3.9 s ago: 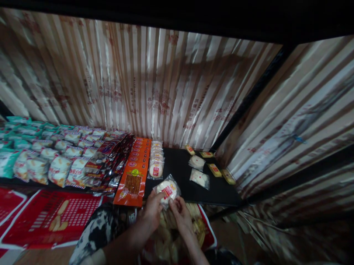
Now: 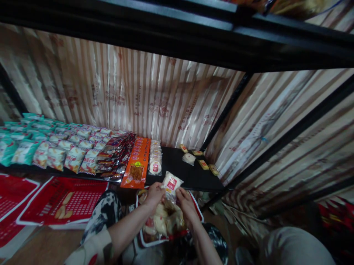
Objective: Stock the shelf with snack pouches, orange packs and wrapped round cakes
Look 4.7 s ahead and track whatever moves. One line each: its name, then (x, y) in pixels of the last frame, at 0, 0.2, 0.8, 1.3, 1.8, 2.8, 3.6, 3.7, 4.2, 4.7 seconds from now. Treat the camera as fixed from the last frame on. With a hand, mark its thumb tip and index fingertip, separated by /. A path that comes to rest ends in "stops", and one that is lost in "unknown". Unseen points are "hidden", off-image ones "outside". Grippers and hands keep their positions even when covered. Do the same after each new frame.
wrapped round white cake with red label: (171, 183) (168, 192) (159, 210) (167, 198) (163, 193) (158, 175) (156, 171) stops
left hand: (163, 190)/(166, 188) (157, 193)/(162, 191) (156, 201)/(161, 195) (161, 193)/(162, 193) (160, 187)/(160, 189) (155, 188)/(157, 177) (155, 185)/(158, 175) (156, 185)/(157, 175) (156, 185)/(158, 175) (157, 188)/(159, 174)
right hand: (177, 189)/(173, 187) (179, 191)/(184, 181) (162, 208)/(160, 203) (172, 196)/(169, 194) (169, 192)/(166, 192) (160, 174)/(160, 174) (160, 171)/(161, 169) stops

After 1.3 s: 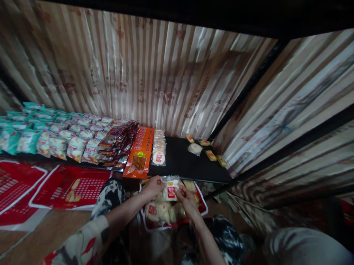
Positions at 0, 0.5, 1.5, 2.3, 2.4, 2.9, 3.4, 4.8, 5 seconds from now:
wrapped round white cake with red label: (170, 189) (167, 185) (161, 166) (159, 161) stops
left hand: (164, 184)/(165, 184) (163, 177)/(163, 180) (158, 178)/(160, 168) (158, 175)/(161, 165) (159, 175)/(161, 165) (159, 175)/(162, 165) (160, 179)/(162, 165) (159, 175)/(163, 163) (159, 174)/(163, 163)
right hand: (175, 188)/(172, 185) (173, 184)/(170, 183) (164, 164)/(164, 164) (164, 162)/(165, 160) stops

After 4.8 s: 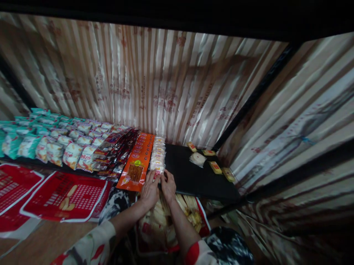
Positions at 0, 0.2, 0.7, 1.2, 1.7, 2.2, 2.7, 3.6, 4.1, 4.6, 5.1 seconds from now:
left hand: (154, 187)/(160, 174) (155, 187)/(160, 174) (158, 180)/(160, 171) (159, 177)/(161, 171) (160, 175)/(158, 164) (161, 177)/(159, 166) (160, 177)/(160, 166) (161, 174)/(160, 164) (161, 174)/(159, 163) (161, 174)/(160, 160) (161, 174)/(162, 161)
right hand: (163, 174)/(163, 170) (163, 174)/(164, 168) (164, 174)/(166, 169) (164, 172)/(167, 168) (163, 159)/(167, 156) (157, 154)/(160, 148) (152, 155)/(155, 147) (151, 152)/(155, 146) (161, 141)/(165, 140) (163, 141)/(165, 140) (191, 151)/(194, 147)

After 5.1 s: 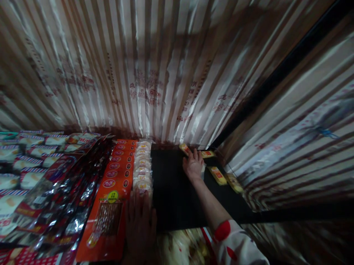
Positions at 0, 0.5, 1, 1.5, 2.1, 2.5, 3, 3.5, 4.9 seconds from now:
wrapped round white cake with red label: (197, 166) (189, 180) (192, 191) (194, 219) (175, 225) (180, 202) (169, 164) (160, 151) (157, 149)
left hand: (149, 210)/(148, 194) (150, 211)/(146, 194) (148, 227)/(148, 208) (164, 253)/(166, 226) (164, 233)/(165, 227) (169, 208)/(168, 197) (172, 175)/(170, 167) (163, 156)/(161, 153) (184, 210)/(188, 196)
right hand: (185, 159)/(189, 152) (181, 182)/(184, 170) (194, 191)/(193, 176) (217, 209)/(197, 207) (200, 235)/(189, 232) (189, 211)/(188, 203) (176, 164)/(176, 163) (166, 152)/(167, 152) (179, 210)/(175, 195)

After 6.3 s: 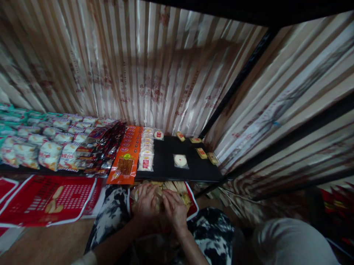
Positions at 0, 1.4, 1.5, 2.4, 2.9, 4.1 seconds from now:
wrapped round white cake with red label: (180, 160) (180, 160) (180, 160) (180, 160) (180, 160) (171, 167)
wrapped round white cake with red label: hidden (168, 146) (167, 144) (160, 137) stops
left hand: (153, 197)/(156, 186) (168, 155)/(167, 148) (168, 151)/(167, 146) (162, 140)/(164, 140) (165, 142)/(166, 140) (166, 180)/(168, 174)
right hand: (165, 197)/(160, 192) (173, 146)/(172, 146) (171, 144)/(170, 144) (164, 139)/(164, 139) (165, 141)/(165, 139) (172, 180)/(168, 168)

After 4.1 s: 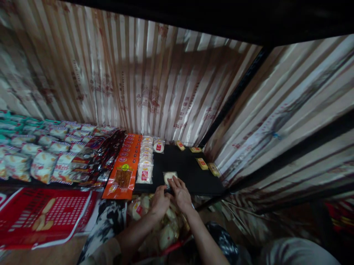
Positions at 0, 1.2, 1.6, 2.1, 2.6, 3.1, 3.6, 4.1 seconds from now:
wrapped round white cake with red label: (170, 179) (172, 171) (167, 159) (161, 152) stops
left hand: (166, 195)/(168, 187) (166, 174)/(167, 170) (171, 170)/(167, 162) (165, 160)/(162, 155) (164, 158)/(162, 154) (169, 166)/(169, 164) (152, 214)/(156, 203) (150, 217)/(153, 205)
right hand: (172, 193)/(168, 180) (176, 176)/(175, 175) (171, 161)/(170, 162) (164, 155)/(164, 155) (164, 153)/(164, 153) (170, 165)/(170, 161) (163, 209)/(157, 204) (180, 205)/(180, 198)

